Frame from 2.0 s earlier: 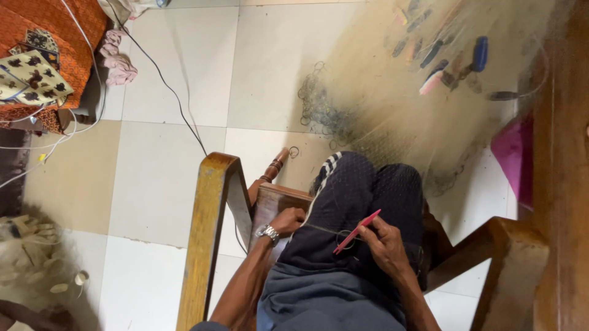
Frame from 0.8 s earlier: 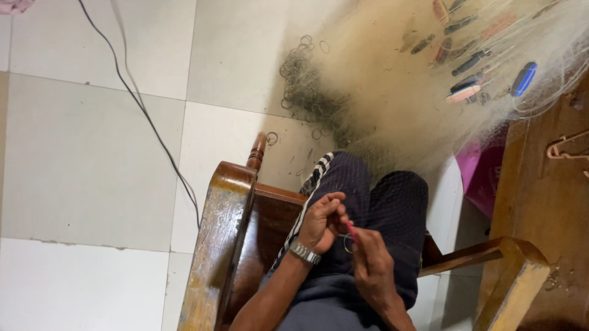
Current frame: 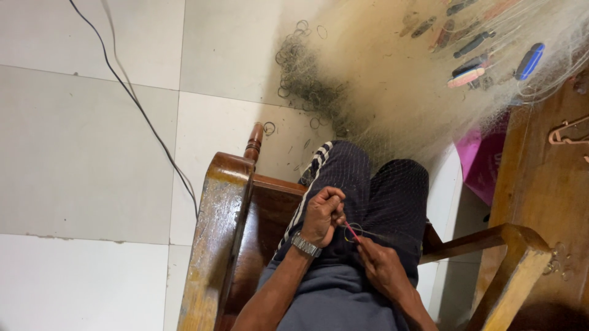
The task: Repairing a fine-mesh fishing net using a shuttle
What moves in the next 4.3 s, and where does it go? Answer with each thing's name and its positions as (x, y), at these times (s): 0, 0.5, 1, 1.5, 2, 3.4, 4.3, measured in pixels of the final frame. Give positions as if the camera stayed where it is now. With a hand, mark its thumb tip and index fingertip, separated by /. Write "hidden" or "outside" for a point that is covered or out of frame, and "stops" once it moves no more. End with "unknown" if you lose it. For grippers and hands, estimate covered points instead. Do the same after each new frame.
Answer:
pink netting shuttle: (354, 234) (360, 229) (483, 231) (440, 160) (417, 154) (334, 323) (358, 251)
fine-mesh fishing net: (410, 78) (410, 79) (409, 76) (402, 76) (393, 74) (401, 77) (406, 77)
left hand: (340, 195)/(342, 198) (341, 195)/(342, 197) (346, 204)/(347, 203) (357, 231)/(364, 227) (362, 235)/(357, 223) (336, 206)/(339, 204) (337, 194)/(329, 182)
right hand: (360, 248)/(354, 239) (361, 237)/(370, 254) (501, 233)/(467, 228) (430, 165)/(426, 160) (417, 160)/(412, 153) (339, 323)/(330, 310) (375, 258)/(361, 250)

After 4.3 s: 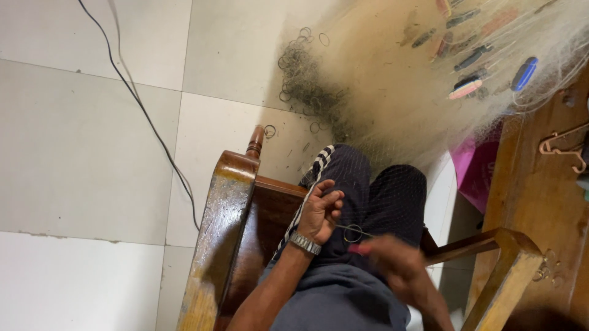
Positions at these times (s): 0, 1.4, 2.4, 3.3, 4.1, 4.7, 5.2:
pink netting shuttle: (361, 249) (336, 292) outside outside (249, 297) (227, 310) (362, 158)
fine-mesh fishing net: (410, 83) (415, 86) (420, 100) (418, 102) (410, 99) stops
left hand: (340, 195)/(332, 183) (337, 198)/(331, 186) (350, 213)/(342, 202) (352, 218)/(342, 202) (356, 220)/(342, 198) (351, 214)/(338, 200) (347, 214)/(335, 201)
right hand: (377, 256)/(364, 248) (347, 263)/(335, 268) outside outside (256, 305)/(251, 298) (241, 306)/(233, 305) (375, 167)/(368, 161)

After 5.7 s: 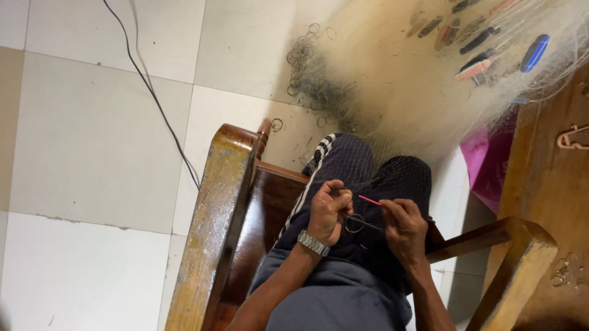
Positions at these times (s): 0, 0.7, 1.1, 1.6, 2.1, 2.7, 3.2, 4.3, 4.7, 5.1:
pink netting shuttle: (374, 202) (355, 192) (333, 181) (358, 187) (347, 205) (379, 291) (371, 314) (252, 257) (386, 155) (370, 199)
fine-mesh fishing net: (416, 75) (416, 75) (416, 75) (411, 74) (414, 77) (417, 78) (427, 81) (420, 75) (423, 76) (426, 77)
right hand: (382, 208)/(380, 202) (365, 198)/(362, 187) (340, 185)/(340, 183) (370, 189)/(365, 186) (359, 205)/(355, 200) (381, 290)/(371, 292) (372, 317)/(368, 328) (263, 263)/(256, 265) (395, 161)/(388, 154) (378, 202)/(375, 196)

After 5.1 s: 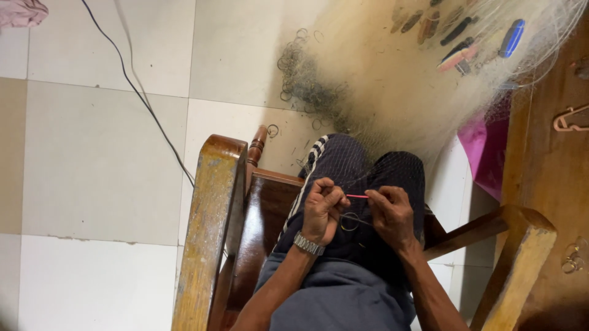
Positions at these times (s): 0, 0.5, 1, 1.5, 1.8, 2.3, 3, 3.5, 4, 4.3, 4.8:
pink netting shuttle: (362, 197) (362, 204) (331, 142) (363, 184) (367, 184) (352, 146) (408, 94) (356, 179) (357, 181) (355, 183) (350, 184)
fine-mesh fishing net: (405, 73) (400, 73) (400, 70) (392, 70) (392, 70) (395, 72) (383, 69) stops
right hand: (370, 199)/(366, 193) (372, 209)/(371, 207) (327, 137)/(323, 142) (359, 181)/(361, 184) (369, 185)/(368, 184) (360, 149)/(355, 150) (404, 88)/(400, 88) (357, 174)/(350, 177) (361, 177)/(358, 181) (362, 180)/(358, 180) (353, 184)/(351, 180)

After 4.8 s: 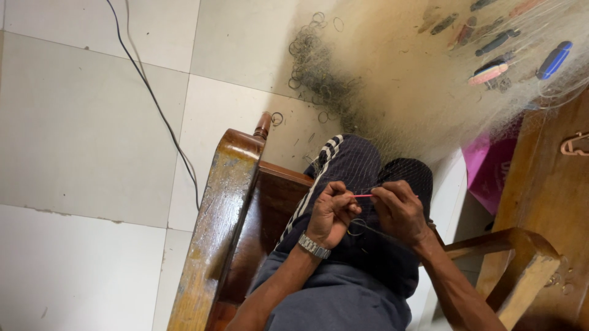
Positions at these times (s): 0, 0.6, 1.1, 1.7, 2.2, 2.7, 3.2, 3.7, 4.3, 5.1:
pink netting shuttle: (369, 195) (356, 194) outside (330, 314) (317, 294) (309, 312) outside (298, 318) (343, 314) (322, 298)
fine-mesh fishing net: (423, 75) (423, 77) (432, 80) (448, 92) (465, 95) (452, 91) (437, 88) (441, 89) (443, 91) (454, 97)
left hand: (350, 197)/(344, 188) (351, 197)/(343, 191) (355, 200)/(345, 193) (348, 197)/(344, 184) (356, 197)/(356, 192) (364, 212)/(371, 203) (358, 197)/(370, 210) (358, 198)/(360, 195) (352, 202)/(355, 198) (354, 214)/(353, 185)
right hand: (373, 196)/(371, 191) (355, 195)/(355, 192) outside (332, 326)/(318, 318) (327, 299)/(313, 293) (318, 315)/(304, 304) outside (307, 322)/(294, 313) (346, 318)/(332, 313) (327, 305)/(314, 296)

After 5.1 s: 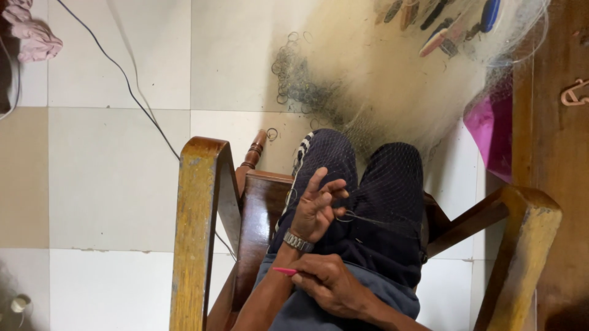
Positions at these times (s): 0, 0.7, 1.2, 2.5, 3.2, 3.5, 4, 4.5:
pink netting shuttle: (288, 271) (347, 230) (349, 221) (360, 185) (330, 192) (333, 192) (355, 192) (348, 197)
fine-mesh fishing net: (394, 68) (386, 67) (373, 67) (369, 69) (373, 65) (380, 66) stops
left hand: (329, 198)/(325, 171) (330, 198)/(325, 187) (332, 198)/(324, 193) (334, 198)/(328, 186) (333, 203)/(325, 190) (337, 205)/(326, 191) (341, 198)/(344, 189) (339, 188)/(341, 186)
right hand: (292, 276)/(281, 270) (350, 251)/(339, 231) (359, 231)/(348, 220) (355, 188)/(354, 185) (325, 196)/(332, 194) (325, 200)/(335, 195) (346, 193)/(351, 192) (343, 194)/(346, 199)

